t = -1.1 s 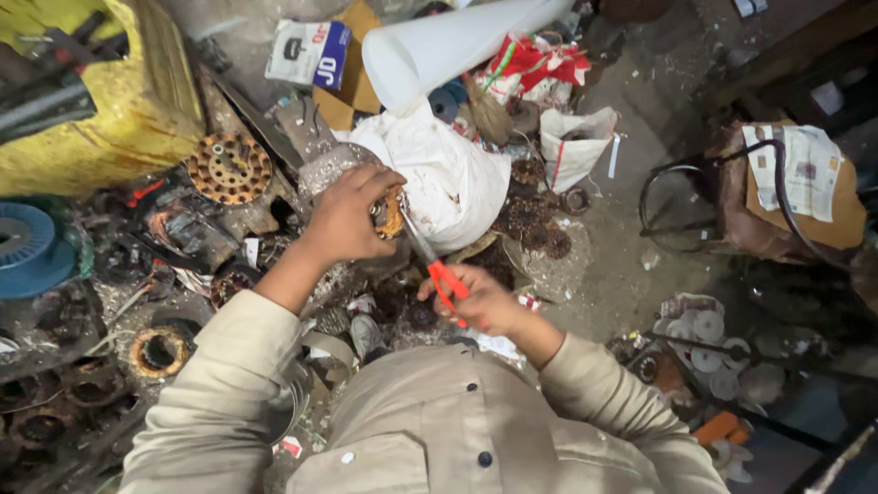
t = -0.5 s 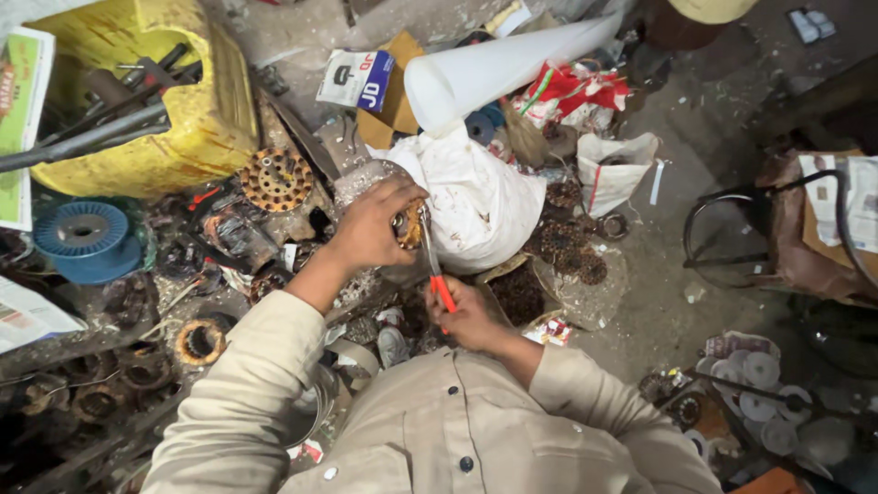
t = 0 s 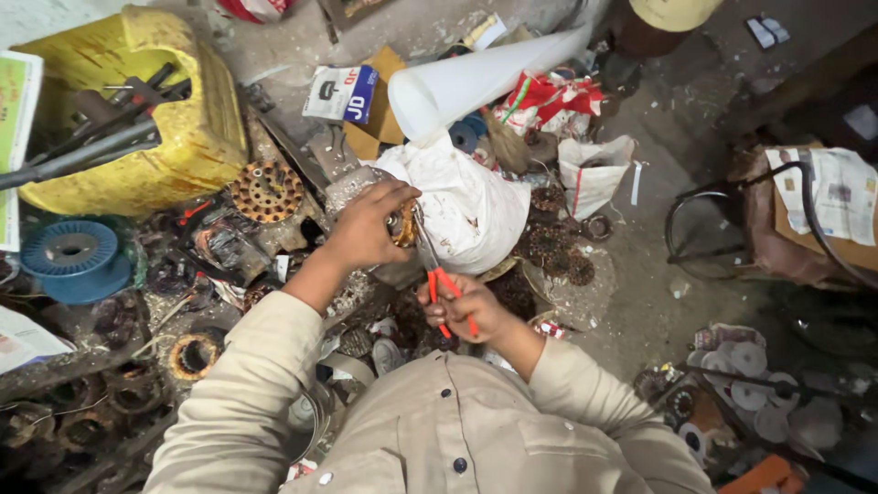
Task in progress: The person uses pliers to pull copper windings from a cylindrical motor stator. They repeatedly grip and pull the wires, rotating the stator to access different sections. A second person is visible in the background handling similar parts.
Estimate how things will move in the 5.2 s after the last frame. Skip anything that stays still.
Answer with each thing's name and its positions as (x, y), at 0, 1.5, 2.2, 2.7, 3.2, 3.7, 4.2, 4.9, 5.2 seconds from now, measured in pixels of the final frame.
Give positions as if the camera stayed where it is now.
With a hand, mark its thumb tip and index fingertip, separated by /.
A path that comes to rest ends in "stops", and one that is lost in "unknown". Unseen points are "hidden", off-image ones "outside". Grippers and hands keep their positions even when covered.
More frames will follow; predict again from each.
red-handled pliers: (434, 270) (459, 287) (460, 256) (457, 272) (463, 277) (470, 277) (465, 274) (471, 290) (460, 286)
motor stator with copper windings: (399, 224) (398, 220) (414, 229) (421, 229) (424, 231) (419, 235) (421, 226) stops
left hand: (407, 254)/(416, 192) (395, 210)/(405, 201) (427, 202)/(418, 196) (445, 203)/(433, 190) (443, 206)/(432, 192) (437, 207)/(423, 198) (446, 213)/(436, 198) (427, 220)/(425, 196) (425, 218)/(424, 196)
right hand: (443, 317)/(431, 298) (478, 333)/(457, 305) (495, 288)/(471, 259) (488, 300)/(459, 285) (464, 322)/(468, 311) (482, 318)/(481, 283) (488, 284)/(472, 291) (509, 341)/(487, 316) (480, 333)/(474, 318)

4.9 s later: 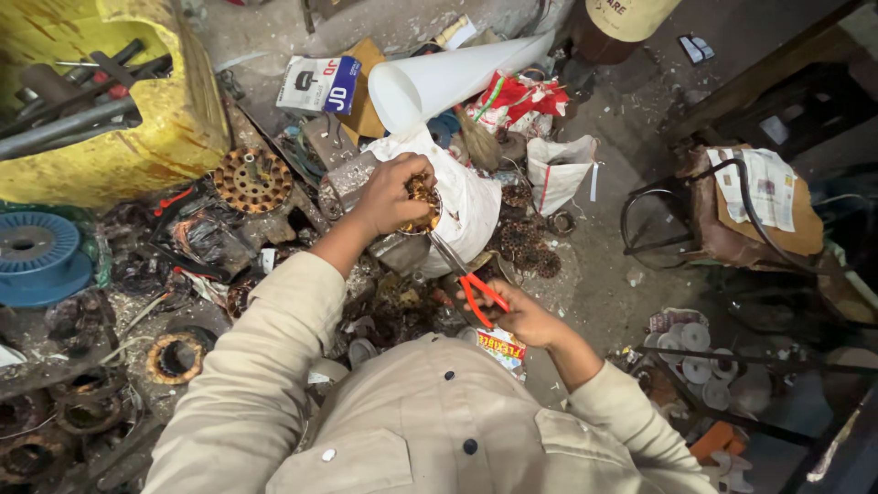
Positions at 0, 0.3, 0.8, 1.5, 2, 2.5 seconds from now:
red-handled pliers: (462, 276) (450, 273) (446, 255) (453, 251) (454, 254) (446, 246)
right hand: (500, 324)/(479, 300) (471, 318)/(466, 303) (462, 302)/(456, 281) (483, 302)/(465, 287) (494, 290)/(474, 277) (450, 271)/(452, 263)

